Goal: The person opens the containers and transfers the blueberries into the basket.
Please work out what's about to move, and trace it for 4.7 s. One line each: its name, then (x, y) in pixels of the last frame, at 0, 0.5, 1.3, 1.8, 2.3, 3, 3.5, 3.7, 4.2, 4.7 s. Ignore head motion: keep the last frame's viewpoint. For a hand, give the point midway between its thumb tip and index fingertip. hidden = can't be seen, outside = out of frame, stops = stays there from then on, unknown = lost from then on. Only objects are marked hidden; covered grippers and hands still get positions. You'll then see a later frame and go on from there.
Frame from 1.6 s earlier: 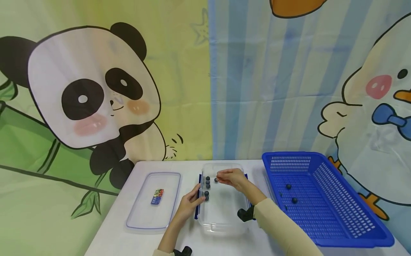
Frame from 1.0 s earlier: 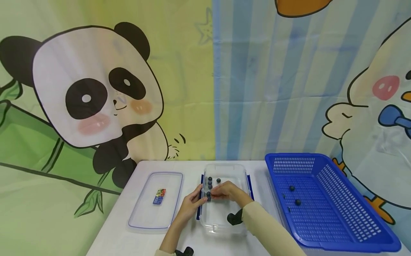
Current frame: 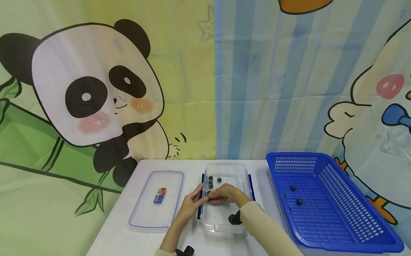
blueberry: (210, 198) (215, 185) (297, 183) (304, 192) (296, 198) stops
right hand: (208, 197) (215, 184) (300, 182) (306, 193) (300, 182) (220, 173) (211, 190) (210, 192) (208, 194) (211, 186)

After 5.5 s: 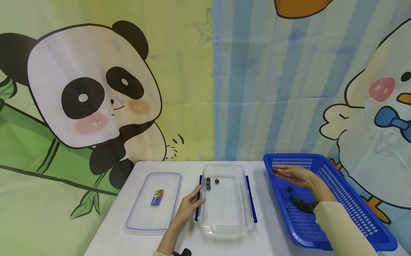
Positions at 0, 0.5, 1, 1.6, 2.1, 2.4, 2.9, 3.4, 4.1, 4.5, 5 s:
blueberry: (275, 171) (300, 191) (288, 193) stops
blueberry: (217, 181) (217, 181) (217, 181) (217, 181) (217, 181) (217, 181) (212, 181) (211, 181) (233, 170) (288, 171) (300, 190)
right hand: (276, 170) (300, 191) (299, 188) (264, 165) (218, 175) (218, 180) (212, 180) (210, 180) (234, 169) (290, 171) (302, 191)

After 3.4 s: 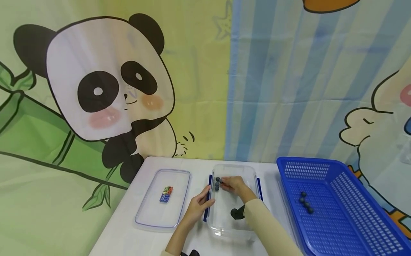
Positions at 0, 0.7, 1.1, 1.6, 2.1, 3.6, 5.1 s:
blueberry: (221, 181) (245, 172) (305, 177) (315, 197) (308, 201) stops
blueberry: (216, 188) (216, 188) (216, 188) (216, 188) (216, 188) (216, 188) (234, 175)
right hand: (220, 180) (246, 171) (306, 177) (317, 198) (307, 185) (219, 187) (234, 172)

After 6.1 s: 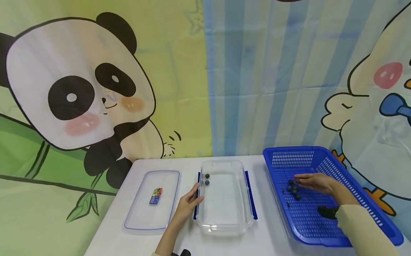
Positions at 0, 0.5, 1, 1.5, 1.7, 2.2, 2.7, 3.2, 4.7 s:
blueberry: (297, 181) (301, 185) (298, 189) stops
blueberry: (207, 183) (207, 183) (207, 183) (207, 183) (207, 183) (207, 183) (207, 183) (206, 183) (275, 165)
right hand: (297, 180) (302, 184) (303, 181) (270, 163) (245, 162) (208, 178) (207, 183) (206, 182) (275, 163)

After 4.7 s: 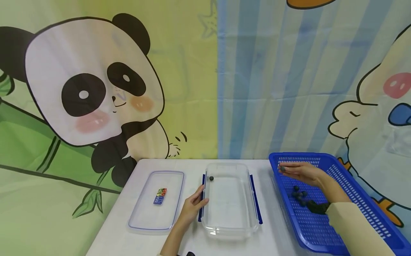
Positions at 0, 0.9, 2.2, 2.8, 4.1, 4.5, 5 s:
blueberry: (283, 169) (306, 189) (301, 190) stops
blueberry: (211, 178) (211, 178) (211, 178) (211, 178) (211, 179) (243, 167) (299, 178)
right hand: (281, 168) (307, 188) (218, 174) (213, 178) (210, 177) (242, 165) (299, 176)

